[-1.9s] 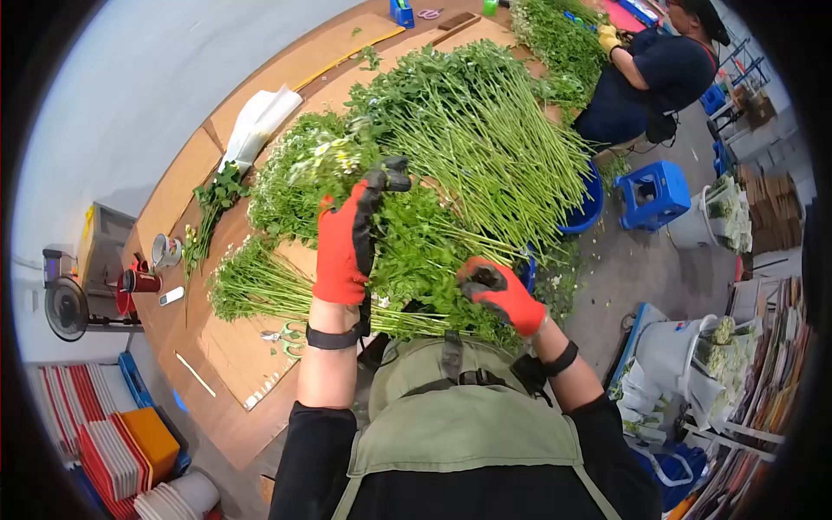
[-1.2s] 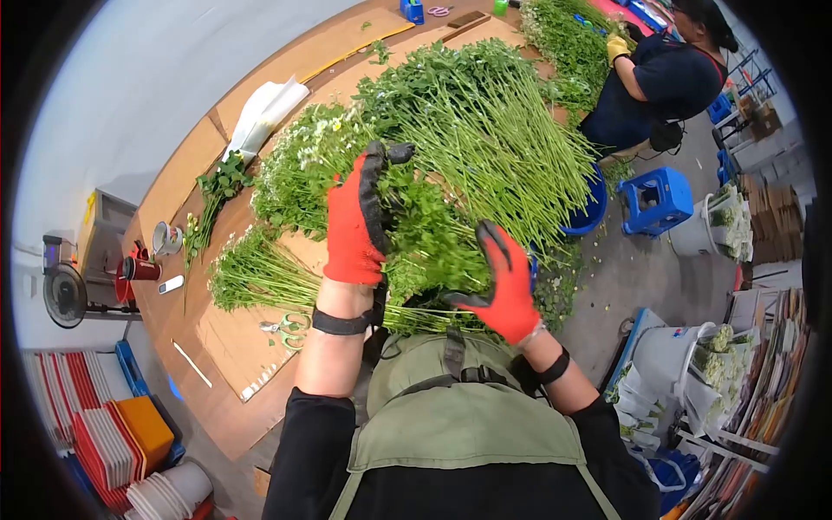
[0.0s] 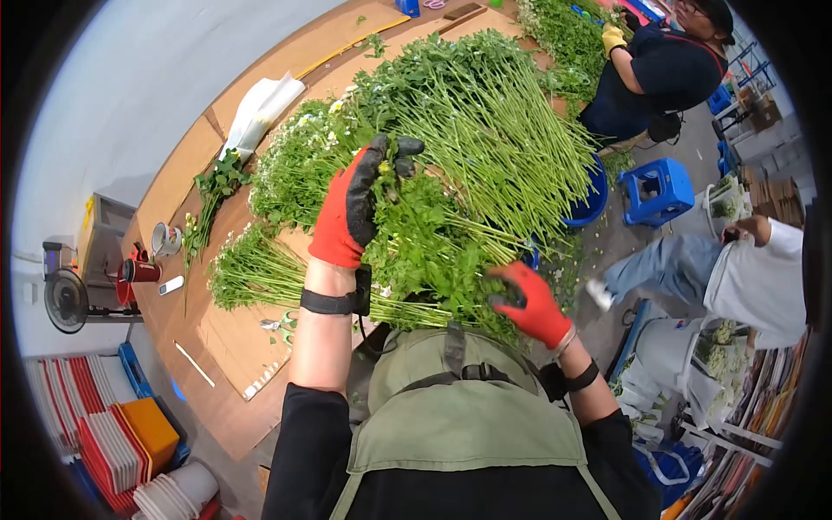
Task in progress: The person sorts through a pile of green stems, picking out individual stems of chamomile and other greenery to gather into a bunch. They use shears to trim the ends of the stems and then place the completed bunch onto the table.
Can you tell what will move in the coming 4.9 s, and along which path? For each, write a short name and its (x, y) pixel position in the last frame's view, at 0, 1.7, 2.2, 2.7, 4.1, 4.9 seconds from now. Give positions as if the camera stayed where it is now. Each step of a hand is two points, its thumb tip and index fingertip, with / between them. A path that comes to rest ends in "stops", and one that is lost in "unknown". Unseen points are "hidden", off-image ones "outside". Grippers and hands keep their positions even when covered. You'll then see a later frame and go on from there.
bunch of chamomile stems: (397, 208) (457, 185) (450, 191) (466, 193) (490, 165) (437, 171)
left hand: (375, 151)/(399, 147) (449, 191)/(444, 173) (449, 163)/(472, 172) (464, 202)/(478, 184) (452, 189)/(429, 162) (438, 185)/(429, 173)
right hand: (497, 305)/(493, 273) (501, 278)/(500, 257) (499, 275)/(506, 251) (511, 248)/(516, 226) (526, 262)/(539, 241) (524, 281)/(529, 261)

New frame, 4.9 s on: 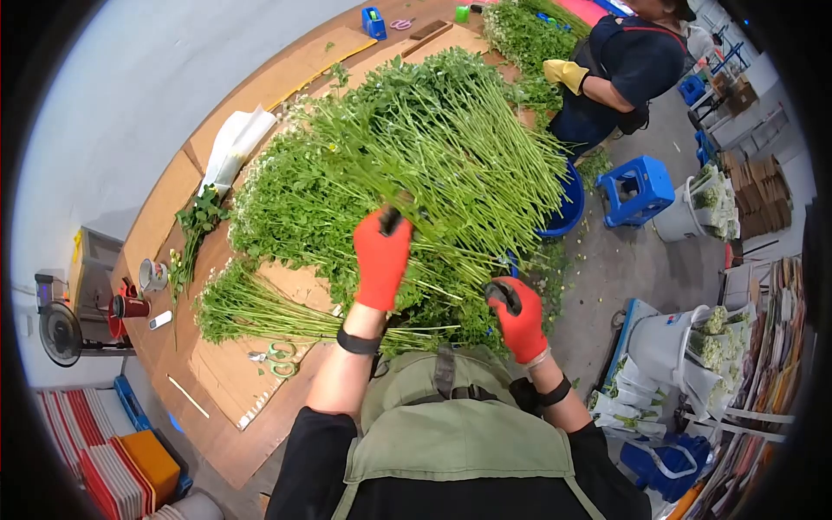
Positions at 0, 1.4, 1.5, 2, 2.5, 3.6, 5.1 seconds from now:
bunch of chamomile stems: (397, 201) (386, 220) (390, 223) (383, 216) (375, 228) (425, 211) (383, 213)
left hand: (399, 216)/(390, 204) (420, 241)/(397, 224) (410, 235)/(390, 225) (358, 223)/(340, 203) (370, 228)/(366, 227) (393, 226)/(359, 207) (312, 188)/(305, 188)
right hand: (492, 302)/(496, 283) (501, 298)/(505, 278) (499, 300)/(502, 280) (503, 299)/(508, 282) (495, 299)/(499, 283) (516, 310)/(520, 282) (505, 301)/(507, 280)

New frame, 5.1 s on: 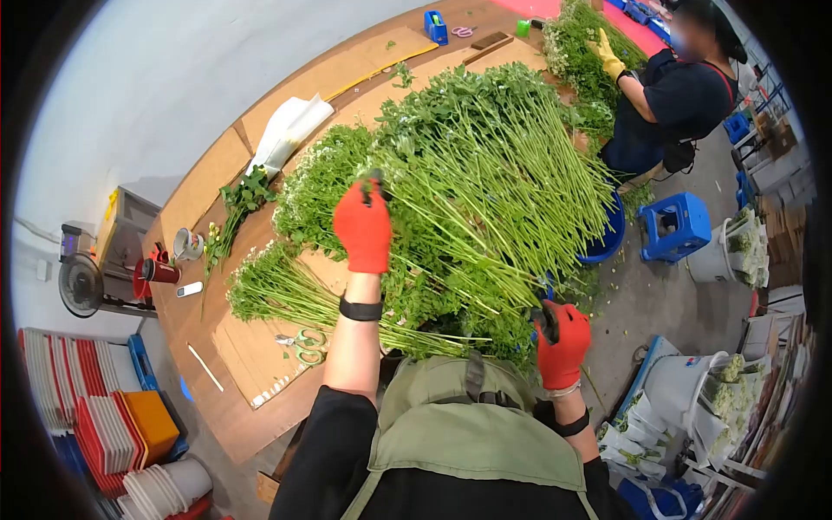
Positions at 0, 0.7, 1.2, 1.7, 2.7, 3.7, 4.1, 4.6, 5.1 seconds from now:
bunch of chamomile stems: (442, 221) (463, 236) (470, 228) (493, 216) (512, 251) (470, 243) (465, 238) (480, 236) (478, 248)
left hand: (373, 185)/(365, 184) (431, 229)/(428, 227) (482, 241)/(497, 233) (511, 283)/(517, 263) (514, 333)/(526, 323) (486, 306)/(499, 310) (493, 317)/(511, 311) (496, 319)/(515, 315) (513, 315)/(532, 312)
right hand: (545, 322)/(551, 302) (551, 329)/(560, 314) (529, 337)/(532, 320) (499, 287)/(498, 249) (519, 281)/(506, 249) (506, 275)/(503, 233) (560, 220)/(571, 182) (528, 244)/(529, 218) (512, 229)/(522, 197)

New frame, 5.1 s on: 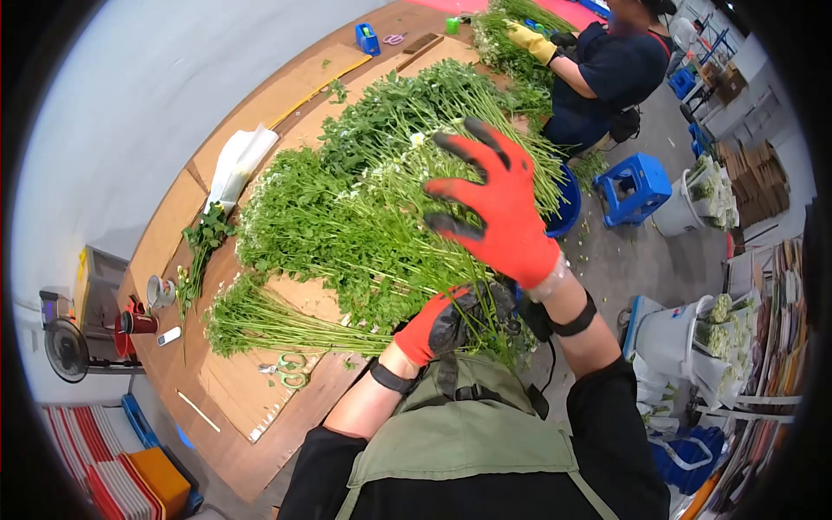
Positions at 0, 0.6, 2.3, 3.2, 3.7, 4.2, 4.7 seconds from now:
bunch of chamomile stems: (429, 240) (395, 235) (286, 326) (274, 332) hidden hidden hidden
bunch of leafy chamomile stems: hidden hidden hidden (328, 245) (388, 219) (375, 212) (348, 232)
left hand: (472, 296)/(492, 290) (416, 266)/(426, 246) (251, 302)/(246, 305) (330, 337)/(320, 331) (352, 307)/(343, 296) (384, 266)/(380, 258) (355, 218)/(361, 206)
right hand: (447, 210)/(449, 177) (461, 275)/(451, 247) (452, 293)/(453, 269) (383, 269)/(386, 260) (452, 268)/(454, 257) (447, 269)/(450, 251) (428, 281)/(429, 257)

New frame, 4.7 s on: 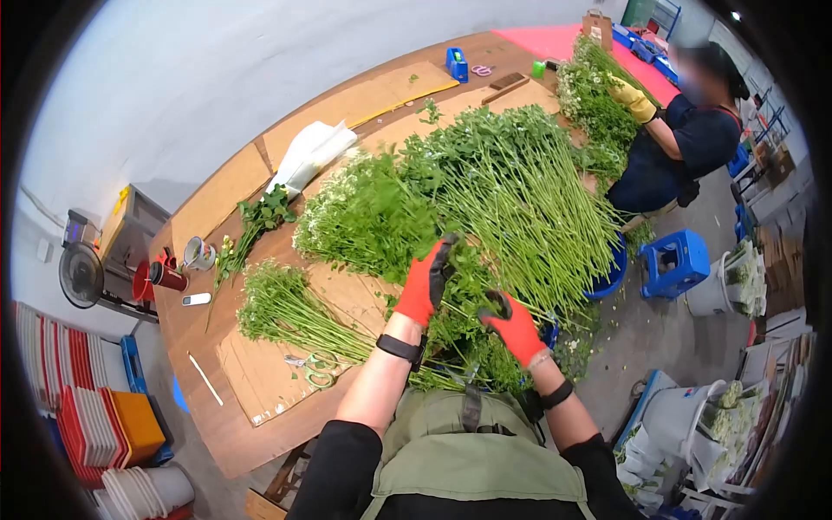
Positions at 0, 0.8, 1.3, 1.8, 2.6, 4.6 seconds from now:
bunch of leafy chamomile stems: (422, 253) (439, 271) (452, 285) (452, 290) (446, 291) (432, 293)
left hand: (434, 243)/(440, 232) (428, 264)/(435, 233) (445, 260)/(473, 254) (465, 289)/(479, 271) (459, 306)/(469, 289) (443, 321)/(455, 284)
right hand: (487, 318)/(492, 295) (510, 359)/(524, 321) (491, 366)/(502, 365) (486, 347)/(489, 331) (474, 324)/(475, 302) (477, 375)/(462, 338)

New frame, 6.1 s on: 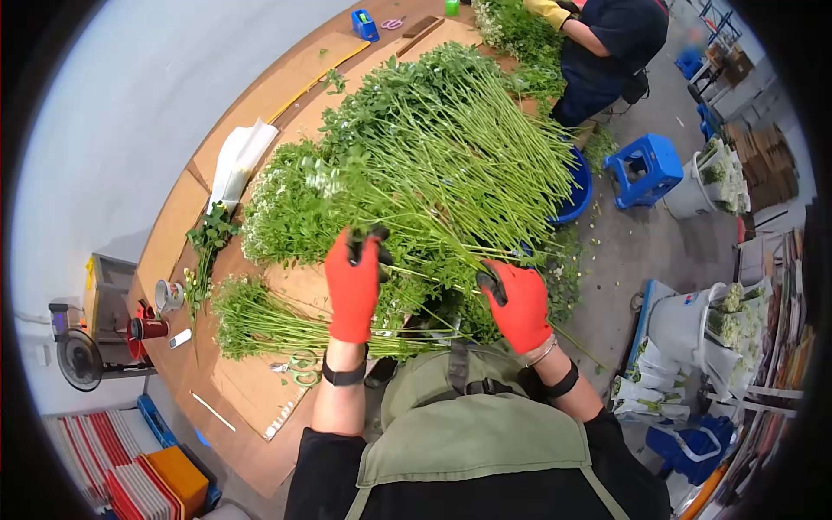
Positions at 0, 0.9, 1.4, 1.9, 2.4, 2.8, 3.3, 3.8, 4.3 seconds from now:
bunch of leafy chamomile stems: (416, 227) (427, 203) (382, 250) (404, 248) (405, 255) (418, 262) (384, 255) (372, 246) (369, 244)
left hand: (371, 236)/(376, 233) (394, 293)/(390, 269) (374, 239)/(371, 209) (436, 270)/(438, 260) (424, 290)/(438, 267) (456, 282)/(448, 260) (372, 222)/(396, 217) (385, 257)/(398, 238) (392, 247)/(405, 245)
right hand: (486, 290)/(488, 263) (513, 278)/(516, 247) (503, 306)/(498, 276) (460, 286)/(455, 266) (480, 274)/(486, 219) (462, 248)/(460, 224) (437, 329)/(434, 254) (439, 295)/(442, 264) (443, 288)/(438, 256)

